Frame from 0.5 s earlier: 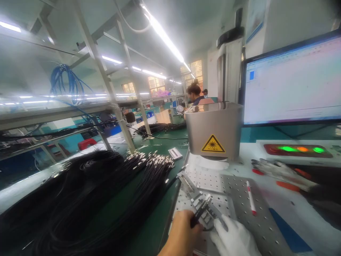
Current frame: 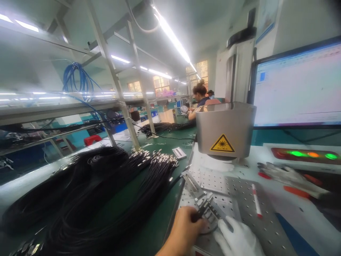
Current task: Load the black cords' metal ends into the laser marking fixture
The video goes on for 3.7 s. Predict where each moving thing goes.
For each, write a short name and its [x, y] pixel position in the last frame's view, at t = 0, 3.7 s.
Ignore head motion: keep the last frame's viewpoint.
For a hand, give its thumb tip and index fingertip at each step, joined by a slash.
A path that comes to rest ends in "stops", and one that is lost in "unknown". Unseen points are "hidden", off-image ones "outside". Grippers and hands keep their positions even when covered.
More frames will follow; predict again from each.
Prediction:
left hand: [203, 223]/[198, 227] [208, 227]/[204, 224]
right hand: [223, 230]/[221, 225] [223, 228]/[213, 218]

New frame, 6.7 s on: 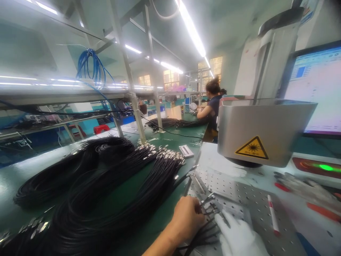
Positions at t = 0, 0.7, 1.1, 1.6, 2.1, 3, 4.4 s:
small bunch of black cords with metal ends: [207, 223] [206, 226] [206, 228] [208, 223] [209, 226] [195, 219] [197, 217]
left hand: [199, 220]/[199, 220] [203, 220]/[200, 222] [203, 217]/[203, 214] [199, 213]/[207, 213] [201, 211]/[209, 213] [230, 250]/[228, 241] [195, 174]/[197, 168]
right hand: [230, 234]/[216, 217] [227, 230]/[214, 215] [230, 232]/[209, 211] [232, 233]/[210, 211] [228, 224]/[209, 209] [209, 206]/[206, 208] [249, 231]/[226, 209]

